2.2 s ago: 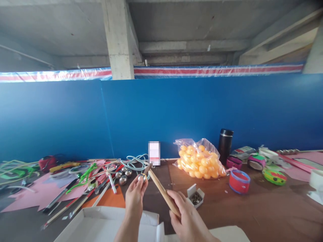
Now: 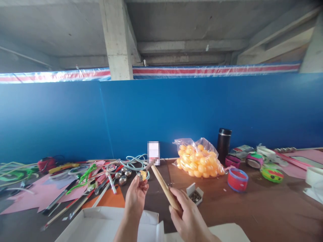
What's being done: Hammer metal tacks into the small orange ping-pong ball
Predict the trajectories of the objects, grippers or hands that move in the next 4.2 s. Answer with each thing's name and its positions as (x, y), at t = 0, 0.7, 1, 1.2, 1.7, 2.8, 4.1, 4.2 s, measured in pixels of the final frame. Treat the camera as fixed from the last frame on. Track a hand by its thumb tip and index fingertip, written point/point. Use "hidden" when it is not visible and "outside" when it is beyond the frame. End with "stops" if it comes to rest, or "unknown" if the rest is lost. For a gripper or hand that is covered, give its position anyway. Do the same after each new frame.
right hand: (176, 208)/(170, 189) (175, 211)/(167, 193) stops

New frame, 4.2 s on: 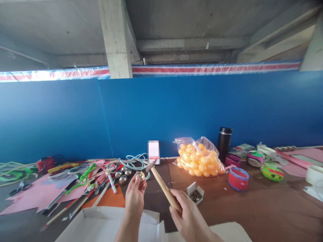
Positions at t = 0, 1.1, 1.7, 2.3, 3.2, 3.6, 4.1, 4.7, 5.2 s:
orange ping-pong ball studded with metal tacks: (140, 177) (144, 178) (146, 178) (148, 179) (163, 184) (168, 187) (169, 187) stops
wooden-handled hammer: (165, 190) (182, 219) stops
small metal tack: hidden hidden hidden hidden (182, 182) (179, 183) (180, 183) (176, 185) (173, 186)
left hand: (138, 177)/(138, 174) (144, 177)/(142, 175) (146, 177)/(144, 176) (147, 179)/(145, 176) (162, 184)/(162, 177) (165, 185)/(167, 179) (166, 186)/(168, 180) (167, 186)/(169, 181) (169, 187)/(172, 183)
right hand: (177, 209)/(169, 193) (197, 194)/(198, 198) (198, 194)/(196, 195) (197, 193)/(195, 195) (187, 183)/(186, 184) (186, 182)/(186, 185) (183, 182)/(181, 187) (180, 187)/(179, 187) (178, 188)/(176, 189)

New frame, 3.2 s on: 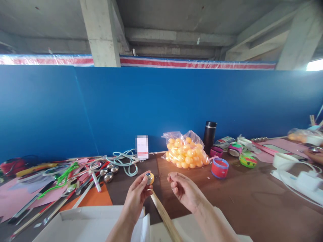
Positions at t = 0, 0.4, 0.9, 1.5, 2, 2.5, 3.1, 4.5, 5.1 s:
orange ping-pong ball studded with metal tacks: (150, 178) (154, 180) (155, 181) stops
small metal tack: (168, 175) (165, 176) (166, 176) (162, 178) (160, 179) stops
left hand: (148, 178)/(149, 171) (151, 179)/(154, 173) (152, 180)/(155, 174) (153, 180)/(156, 175) (155, 181)/(159, 176) stops
right hand: (173, 175)/(172, 176) (171, 175)/(172, 178) (169, 175)/(167, 179) (166, 180)/(165, 180) (163, 181)/(162, 182) (164, 182)/(164, 185) stops

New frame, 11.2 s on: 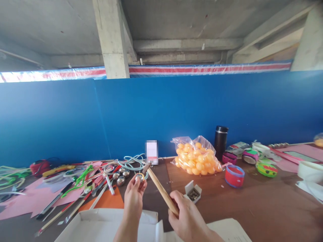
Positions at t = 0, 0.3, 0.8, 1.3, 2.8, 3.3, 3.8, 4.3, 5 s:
orange ping-pong ball studded with metal tacks: (140, 178) (140, 178) (140, 179) (139, 178) (146, 178) (148, 180) (149, 181) stops
wooden-handled hammer: (163, 192) (162, 192) (162, 195) (161, 194) (177, 214) stops
left hand: (139, 179)/(138, 176) (139, 179)/(138, 176) (139, 180)/(138, 176) (140, 178)/(138, 174) (141, 177)/(146, 175) (145, 177)/(149, 177) (147, 178)/(151, 177) stops
right hand: (177, 211)/(172, 206) (177, 211)/(172, 206) (177, 213)/(171, 208) (177, 211)/(172, 206) (179, 200)/(179, 205) (200, 184)/(200, 189) (193, 194)/(194, 195) stops

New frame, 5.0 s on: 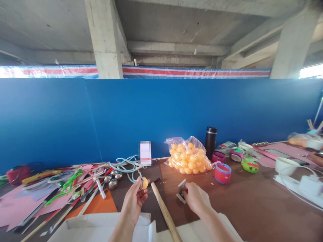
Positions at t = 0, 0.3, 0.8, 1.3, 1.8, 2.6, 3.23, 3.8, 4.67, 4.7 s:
orange ping-pong ball studded with metal tacks: (144, 183) (144, 183) (146, 183) (154, 186) (160, 188) (162, 190) stops
small metal tack: hidden hidden (177, 187) (170, 188) (165, 191) stops
left hand: (142, 180)/(144, 179) (142, 180)/(145, 179) (144, 180)/(147, 179) (152, 183)/(153, 178) (157, 186)/(160, 184) (163, 191)/(166, 185) (163, 191)/(165, 182) (165, 192)/(164, 182) (165, 192)/(166, 184) (165, 192)/(166, 184)
right hand: (186, 191)/(185, 192) (187, 189)/(187, 190) (178, 184)/(179, 187) (172, 188)/(172, 188) (167, 190)/(167, 192) (169, 188)/(169, 191) (169, 187)/(168, 192) (169, 189)/(170, 193) stops

